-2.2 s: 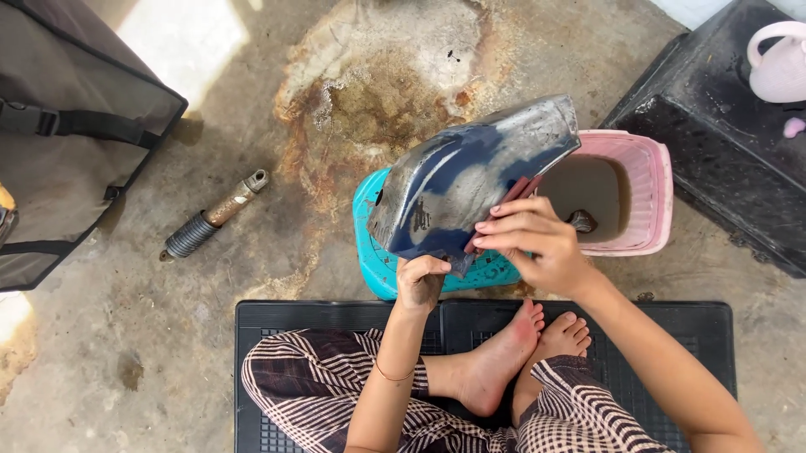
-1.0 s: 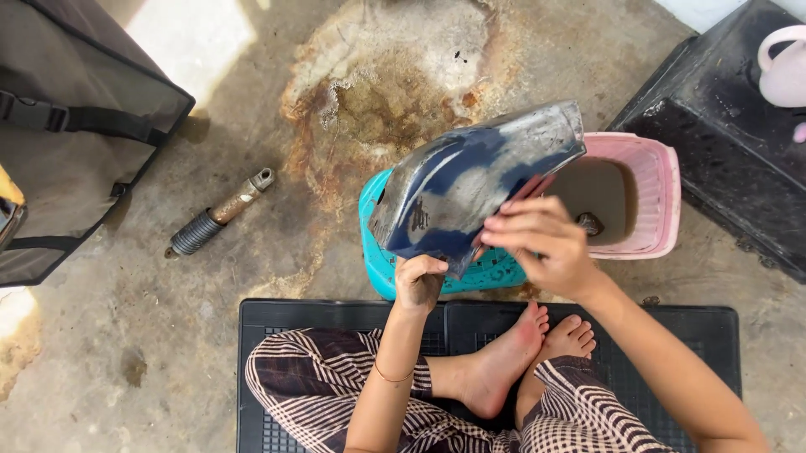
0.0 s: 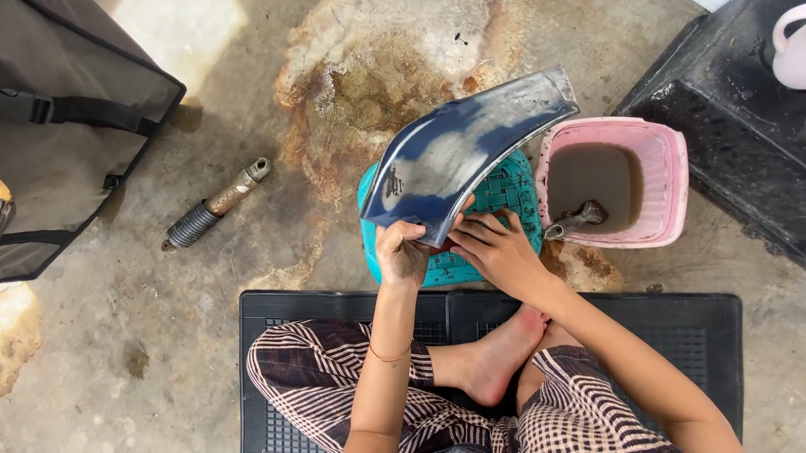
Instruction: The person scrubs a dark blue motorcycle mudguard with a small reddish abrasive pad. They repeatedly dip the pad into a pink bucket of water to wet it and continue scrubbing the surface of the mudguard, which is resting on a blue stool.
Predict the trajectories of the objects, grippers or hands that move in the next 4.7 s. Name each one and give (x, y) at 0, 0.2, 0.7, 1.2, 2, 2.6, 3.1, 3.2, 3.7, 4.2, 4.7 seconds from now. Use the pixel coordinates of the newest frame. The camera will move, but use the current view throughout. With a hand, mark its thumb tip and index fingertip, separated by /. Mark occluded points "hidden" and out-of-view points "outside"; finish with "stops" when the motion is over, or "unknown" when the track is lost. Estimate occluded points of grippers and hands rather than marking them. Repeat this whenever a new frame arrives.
dark blue worn motorcycle mudguard: (460, 154) (463, 154) (469, 171) (471, 175) (463, 175) (480, 191) (487, 193) (486, 190) (493, 177) (491, 199) (490, 203)
small reddish abrasive pad: (447, 245) (449, 259) (607, 152) (522, 168) (526, 173) (631, 140) (624, 144) (622, 144) (614, 148) (533, 208) (547, 205)
left hand: (425, 225)/(437, 195) (430, 238)/(417, 193) (445, 258)/(430, 207) (447, 278)/(439, 199) (443, 271)/(452, 267) (437, 277)/(438, 208) (425, 248)/(423, 218) (426, 244)/(423, 212) (440, 231)/(440, 215) (457, 256)/(447, 224) (467, 253)/(460, 225)
right hand: (456, 239)/(452, 231) (468, 252)/(462, 251) (625, 169)/(601, 159) (529, 181)/(528, 159) (533, 189)/(526, 173) (636, 154)/(637, 134) (623, 180)/(624, 179) (618, 182)/(620, 177) (634, 161)/(617, 138) (549, 206)/(542, 201) (564, 205)/(558, 203)

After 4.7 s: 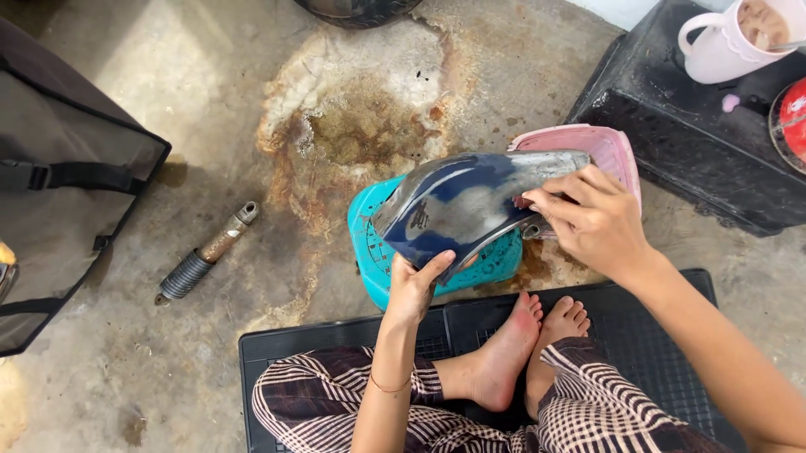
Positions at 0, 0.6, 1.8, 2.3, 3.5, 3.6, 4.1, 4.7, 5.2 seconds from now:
dark blue worn motorcycle mudguard: (472, 204) (460, 203) (444, 205) (474, 207) (478, 196) stops
small reddish abrasive pad: (523, 201) (548, 181) (512, 178) (531, 156) (531, 166) (530, 166) (512, 171) (506, 187) (506, 180)
left hand: (457, 252)/(448, 227) (451, 272)/(434, 245) (361, 228)/(364, 184) (412, 275)/(437, 247) (476, 275)/(449, 226) (475, 241)/(439, 195) (459, 221)/(428, 180) (458, 229)/(429, 184) (452, 226)/(425, 181)
right hand: (538, 199)/(532, 199) (554, 190)/(551, 181) (508, 177)/(506, 164) (537, 151)/(529, 136) (534, 160)/(534, 140) (534, 153)/(530, 142) (516, 175)/(513, 162) (516, 185)/(510, 184) (518, 177)/(516, 177)

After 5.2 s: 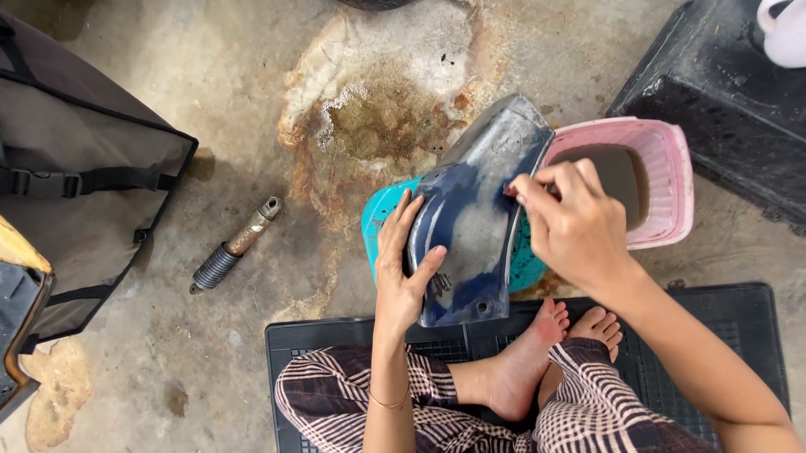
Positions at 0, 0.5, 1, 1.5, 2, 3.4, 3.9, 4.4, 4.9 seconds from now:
small reddish abrasive pad: (511, 190) (513, 192) (506, 200) (501, 208) (504, 206) (498, 210) (506, 220) (512, 212) (570, 189)
left hand: (448, 245)/(420, 194) (452, 244)/(422, 194) (451, 245)/(422, 193) (448, 245)/(420, 193) (453, 244)/(425, 192) (455, 244)/(426, 191) (460, 247)/(433, 194) (465, 248)/(437, 195) (467, 251)/(438, 200)
right hand: (525, 187)/(524, 186) (525, 187)/(523, 187) (523, 195)/(520, 195) (518, 205)/(510, 207) (522, 202)/(515, 202) (514, 205)/(510, 206) (528, 219)/(511, 219) (526, 213)/(515, 212) (583, 168)/(561, 157)

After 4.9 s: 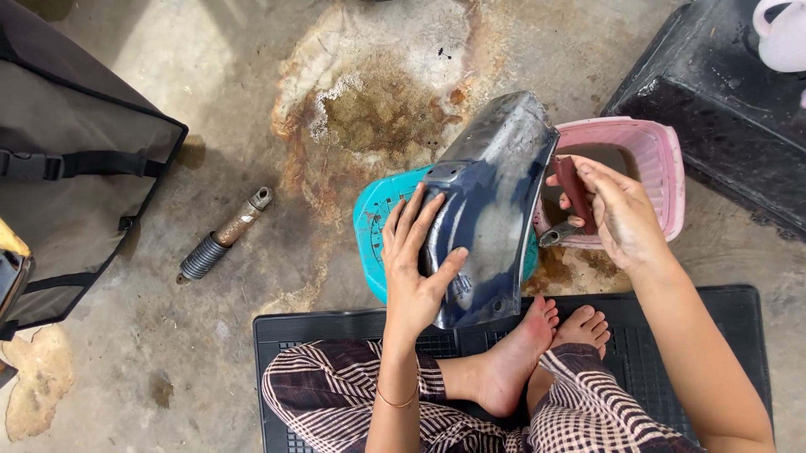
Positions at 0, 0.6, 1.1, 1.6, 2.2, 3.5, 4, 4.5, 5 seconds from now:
small reddish abrasive pad: (573, 191) (523, 196) (524, 186) (528, 185) (525, 186) (522, 180) (519, 194) (518, 201) (508, 209)
right hand: (588, 171)/(565, 158) (534, 197)/(526, 188) (533, 180)/(528, 182) (538, 186)/(535, 183) (535, 187)/(537, 193) (536, 175)/(534, 188) (530, 186)/(530, 199) (526, 197)/(528, 207) (518, 206)/(518, 216)

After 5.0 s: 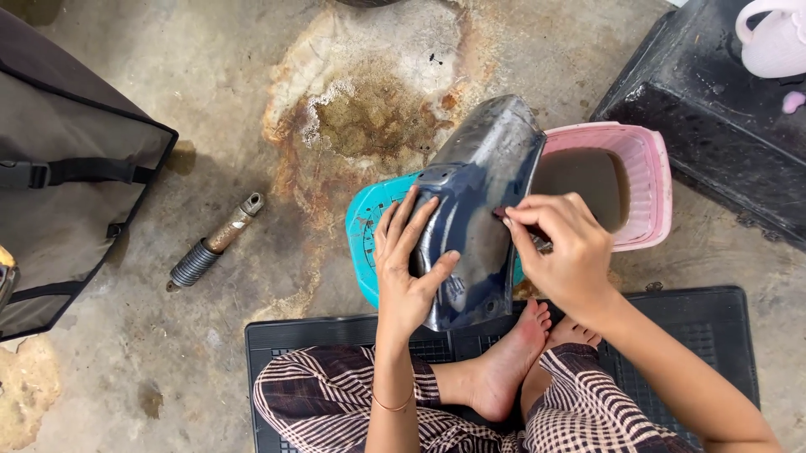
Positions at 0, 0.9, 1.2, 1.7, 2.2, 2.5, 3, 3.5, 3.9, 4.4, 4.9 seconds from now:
small reddish abrasive pad: (501, 213) (499, 202) (487, 210) (499, 206) (508, 190) (503, 204) (513, 182) (504, 205) (514, 187) (502, 207) (503, 210)
left hand: (463, 251)/(436, 197) (451, 249)/(424, 193) (439, 247)/(414, 193) (457, 251)/(429, 194) (461, 252)/(433, 196) (460, 250)/(433, 195) (464, 251)/(437, 193) (460, 253)/(435, 197) (468, 259)/(441, 201) (458, 253)/(431, 199) (464, 255)/(438, 197)
right hand: (511, 209)/(512, 219) (507, 196)/(515, 210) (494, 202)/(501, 216) (508, 201)/(514, 216) (515, 183)/(522, 196) (511, 197)/(519, 214) (522, 176)/(527, 191) (507, 202)/(516, 215) (521, 184)/(525, 195) (509, 204)/(515, 214) (512, 207)/(514, 217)

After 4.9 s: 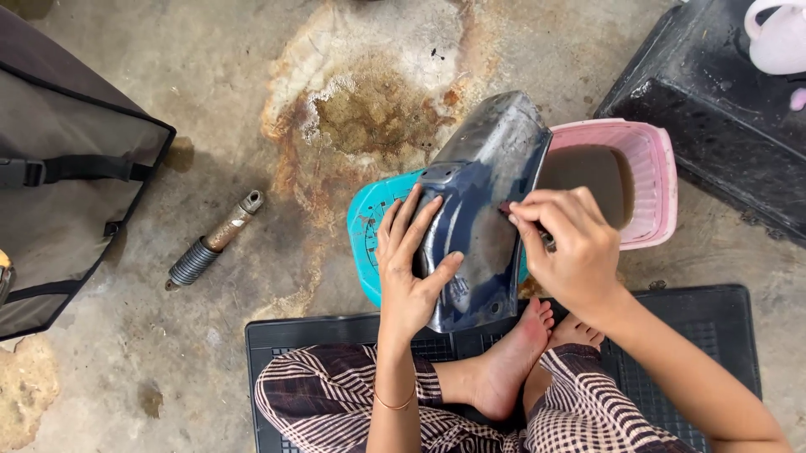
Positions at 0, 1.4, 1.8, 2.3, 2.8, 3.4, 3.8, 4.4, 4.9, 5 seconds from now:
small reddish abrasive pad: (506, 209) (499, 212) (513, 184) (500, 203) (497, 214) (566, 155) (598, 184) (589, 207) (588, 201) (584, 207)
left hand: (467, 253)/(440, 195) (461, 247)/(434, 192) (462, 249)/(434, 193) (459, 249)/(431, 193) (459, 248)/(431, 191) (448, 248)/(421, 193) (433, 245)/(413, 192) (440, 248)/(419, 196) (446, 249)/(424, 196) (448, 249)/(424, 197)
right hand: (515, 205)/(517, 216) (508, 206)/(512, 222) (518, 180)/(528, 191) (506, 201)/(516, 212) (502, 212)/(509, 223) (558, 152)/(561, 140) (613, 193)/(604, 183) (603, 213)/(594, 201) (607, 209)/(598, 196) (606, 214)/(591, 200)

